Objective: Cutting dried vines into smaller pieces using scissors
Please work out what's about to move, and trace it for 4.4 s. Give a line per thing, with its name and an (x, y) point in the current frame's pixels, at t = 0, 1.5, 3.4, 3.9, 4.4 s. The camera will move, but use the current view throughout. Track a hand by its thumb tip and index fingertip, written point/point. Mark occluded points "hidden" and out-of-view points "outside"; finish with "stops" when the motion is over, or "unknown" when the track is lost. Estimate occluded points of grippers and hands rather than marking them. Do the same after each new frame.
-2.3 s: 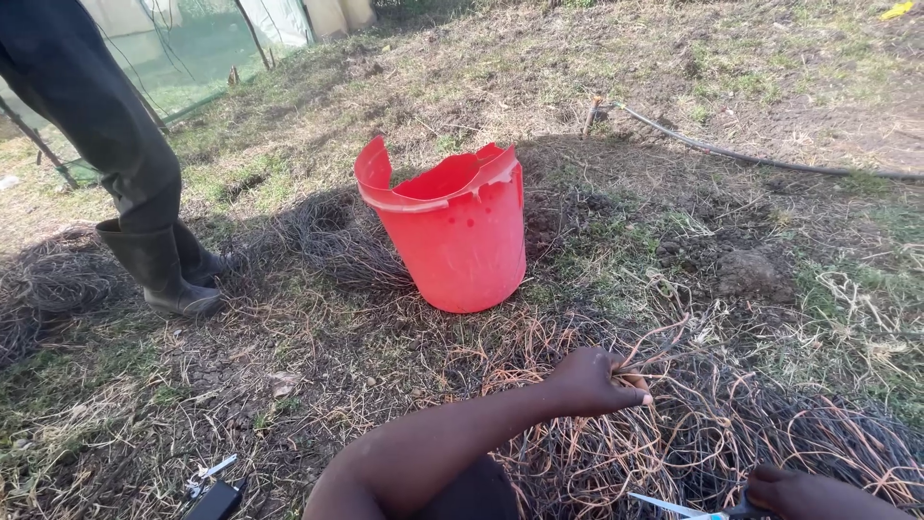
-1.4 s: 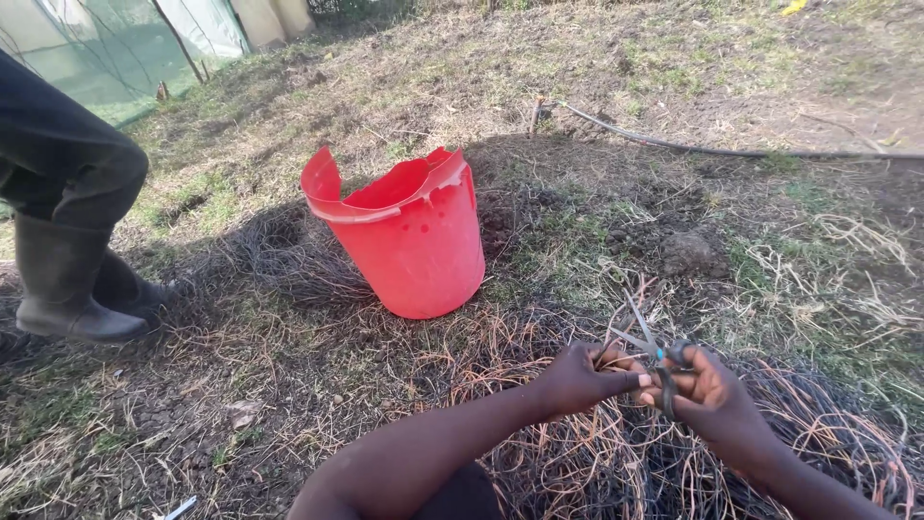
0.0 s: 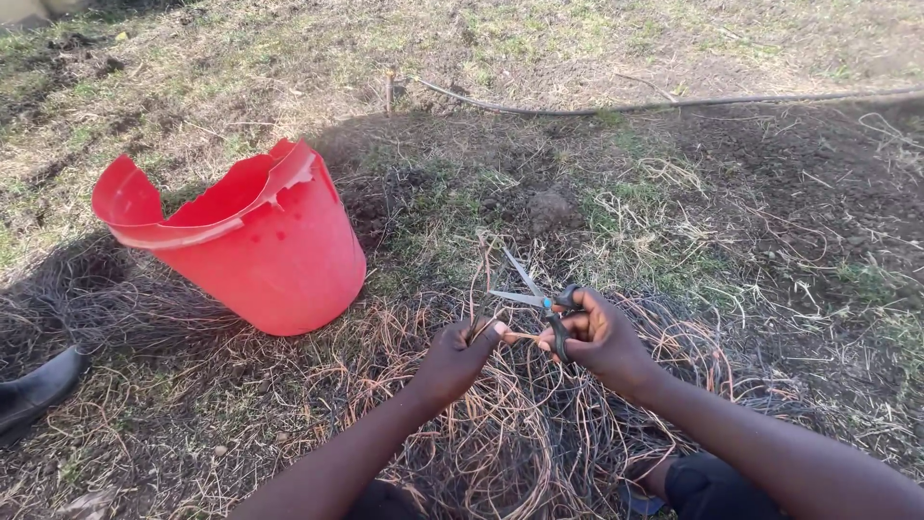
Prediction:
black-handled scissors: (546, 303) (556, 284) (468, 258) (416, 249) (523, 304)
bunch of dried vine strands: (478, 326) (422, 306) outside (253, 325) (400, 277)
left hand: (500, 333)/(508, 345) (438, 289)/(459, 296) outside (289, 337)/(264, 335) (402, 291)/(395, 295)
right hand: (545, 341)/(555, 307) (530, 329)/(544, 289) (441, 277)/(452, 273) (385, 285)/(402, 275) (491, 318)/(503, 306)

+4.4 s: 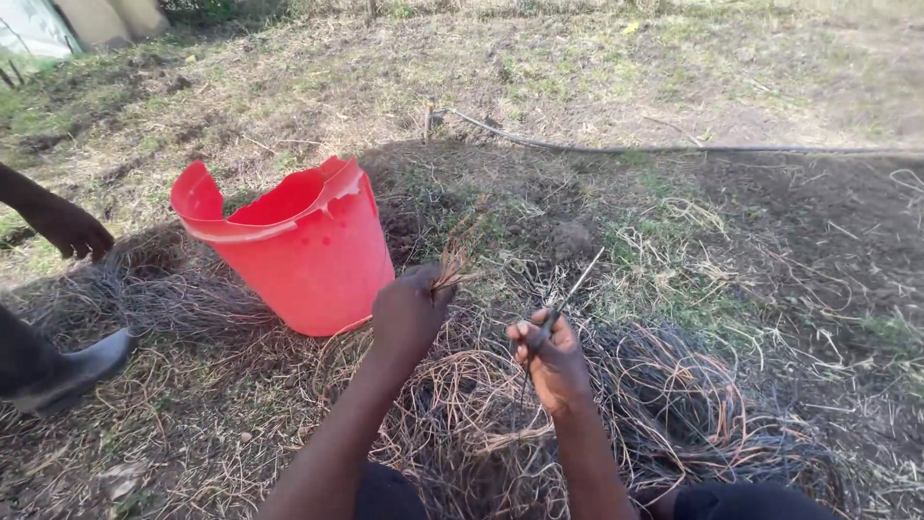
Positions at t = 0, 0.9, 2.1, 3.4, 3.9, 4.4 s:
black-handled scissors: (554, 316) (547, 327) (468, 346) (557, 333) (609, 331) (600, 331)
bunch of dried vine strands: (446, 277) (451, 311) (437, 308) (99, 319) outside (318, 375)
left hand: (447, 291)/(440, 294) (469, 325)/(472, 335) (456, 317)/(460, 334) (124, 279)/(142, 296) outside (360, 372)/(426, 352)
right hand: (523, 326)/(534, 317) (515, 343)/(521, 331) (445, 379)/(470, 384) (536, 341)/(536, 337) (580, 330)/(578, 330) (567, 340)/(565, 336)

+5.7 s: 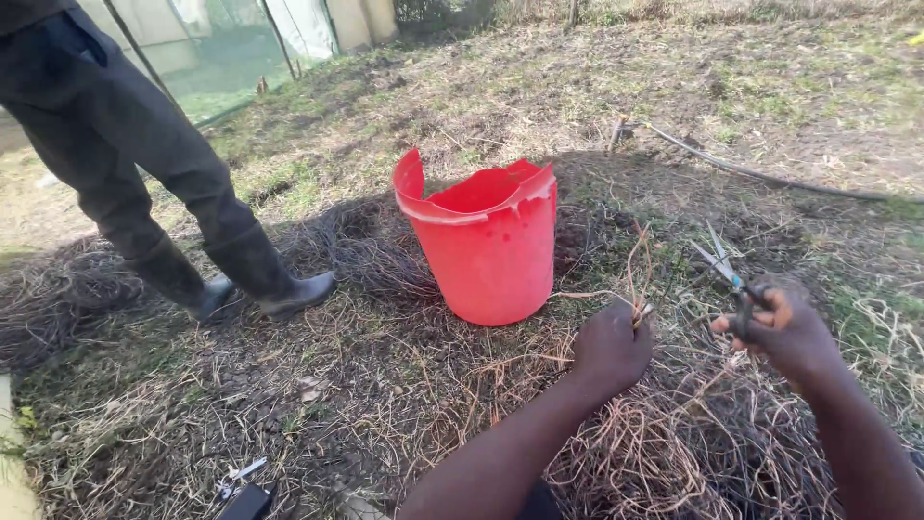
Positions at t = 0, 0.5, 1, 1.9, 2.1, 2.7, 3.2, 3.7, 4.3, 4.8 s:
black-handled scissors: (736, 285) (819, 323) (917, 339) outside outside (807, 371) outside (769, 380) (830, 373) (821, 369)
bunch of dried vine strands: (637, 306) (719, 343) (589, 264) (587, 296) (584, 275) (690, 366) (554, 278) (705, 389) (692, 368) (656, 347)
left hand: (647, 325)/(640, 327) (722, 349)/(718, 358) (581, 274)/(573, 275) (611, 290)/(597, 318) (600, 267)/(584, 293) (692, 376)/(678, 381) (560, 280)/(545, 296) (738, 404)/(716, 434) (737, 402)/(739, 404) (692, 372)/(688, 372)
right hand: (728, 318)/(738, 303) (786, 377)/(780, 333) unknown

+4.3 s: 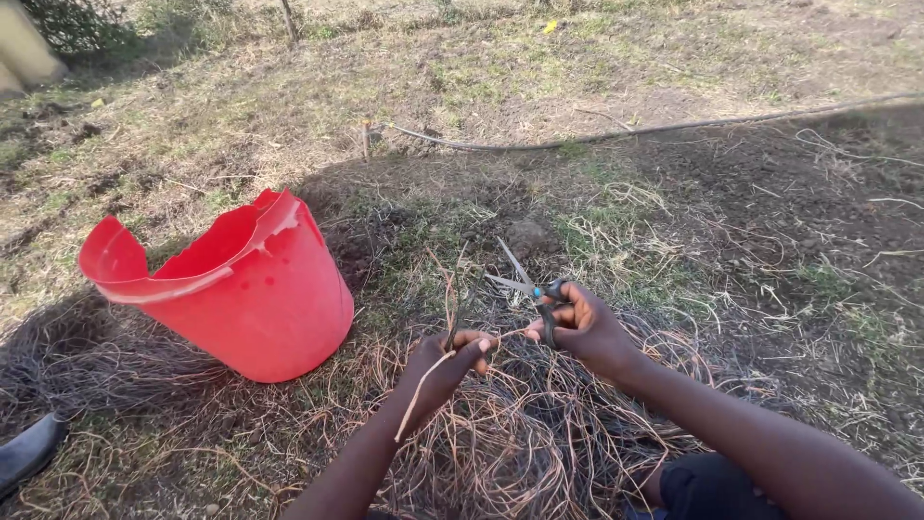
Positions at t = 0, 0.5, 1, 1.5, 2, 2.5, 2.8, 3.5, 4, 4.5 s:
black-handled scissors: (537, 293) (534, 291) (530, 286) (522, 298) (515, 289) (546, 264) (505, 319) (592, 256) (513, 310) (508, 310)
bunch of dried vine strands: (449, 338) (419, 332) (324, 319) (338, 327) (467, 356) (473, 354) (427, 328) (187, 341) (408, 324) (412, 333)
left hand: (487, 350)/(492, 349) (452, 340)/(452, 341) (340, 288)/(363, 309) (382, 316)/(388, 298) (498, 366)/(499, 359) (491, 360)/(503, 376) (445, 322)/(461, 331) (165, 323)/(194, 313) (422, 324)/(445, 331) (430, 340)/(450, 337)
right hand: (532, 331)/(542, 301) (527, 331)/(540, 301) (537, 320)/(544, 294) (526, 339)/(526, 317) (508, 337)/(514, 305) (530, 307)/(537, 281) (486, 362)/(482, 334) (589, 306)/(577, 272) (519, 348)/(517, 319) (508, 354)/(508, 319)

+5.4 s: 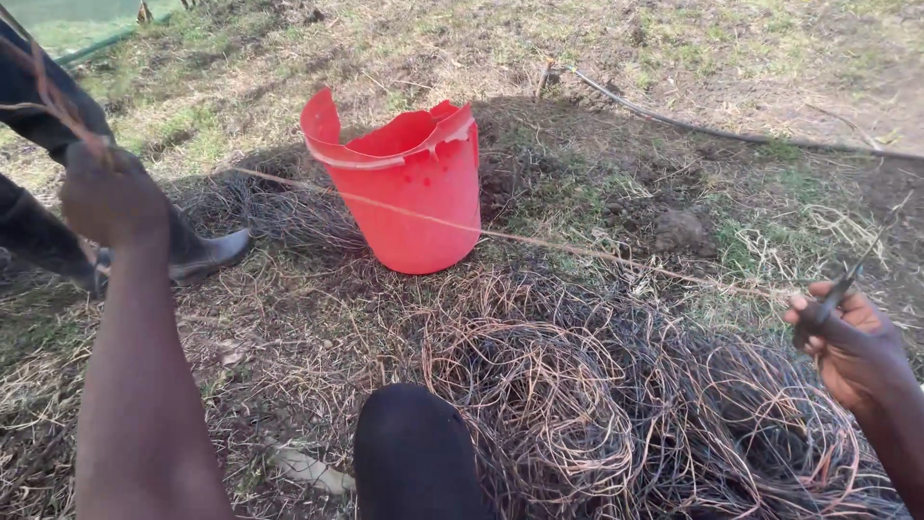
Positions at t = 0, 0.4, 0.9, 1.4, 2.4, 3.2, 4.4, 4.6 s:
black-handled scissors: (846, 280) (673, 282) (736, 275) (710, 277) (668, 316) (648, 319) (660, 314) (673, 303)
bunch of dried vine strands: (94, 144) (519, 216) (600, 270) (621, 281) (568, 249) (588, 287) (580, 278) (592, 288)
left hand: (116, 158)/(119, 171) (529, 233)/(539, 233) (609, 276)/(595, 296) (635, 294)/(638, 318) (622, 270)/(617, 254) (630, 309)/(636, 295) (599, 291)/(607, 296) (607, 303)/(614, 300)
right hand: (808, 305)/(810, 290) (660, 313)/(676, 286) (700, 309)/(719, 290) (695, 308)/(714, 289) (640, 345)/(649, 338) (624, 358)/(666, 349) (635, 358)/(640, 333) (654, 337)/(652, 310)

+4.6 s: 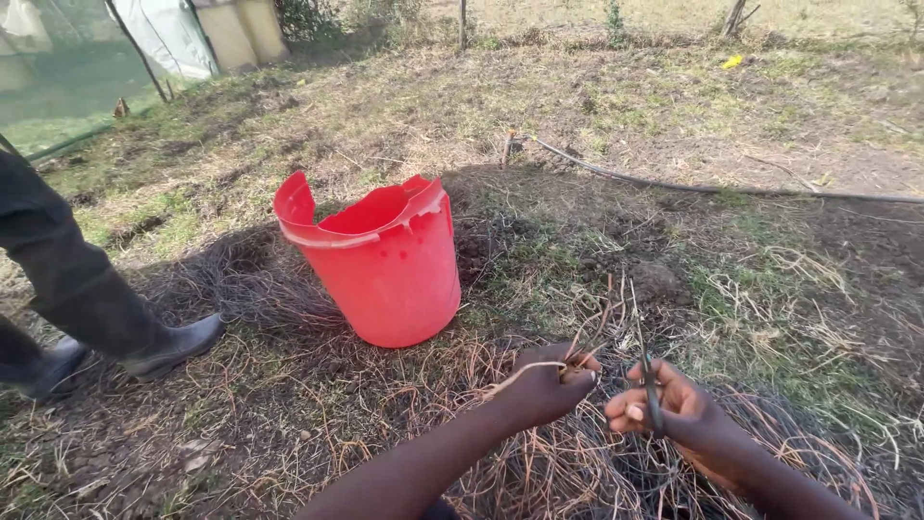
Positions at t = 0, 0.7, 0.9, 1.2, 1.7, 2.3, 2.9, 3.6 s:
black-handled scissors: (647, 370) (647, 368) (649, 362) (675, 353) (712, 321) (708, 341) (712, 357) (637, 349)
bunch of dried vine strands: (566, 363) (578, 373) (582, 372) (521, 310) (167, 267) (171, 304) (163, 365) (511, 375)
left hand: (584, 377)/(590, 373) (594, 390)/(602, 380) (604, 390)/(608, 378) (521, 318)/(527, 298) (150, 240)/(146, 225) (194, 330)/(171, 290) (159, 399)/(189, 391) (528, 370)/(553, 381)
right hand: (636, 409)/(628, 377) (639, 404)/(632, 376) (644, 408)/(637, 376) (665, 396)/(658, 367) (708, 367)/(697, 338) (712, 370)/(700, 352) (711, 404)/(703, 364) (628, 383)/(615, 367)

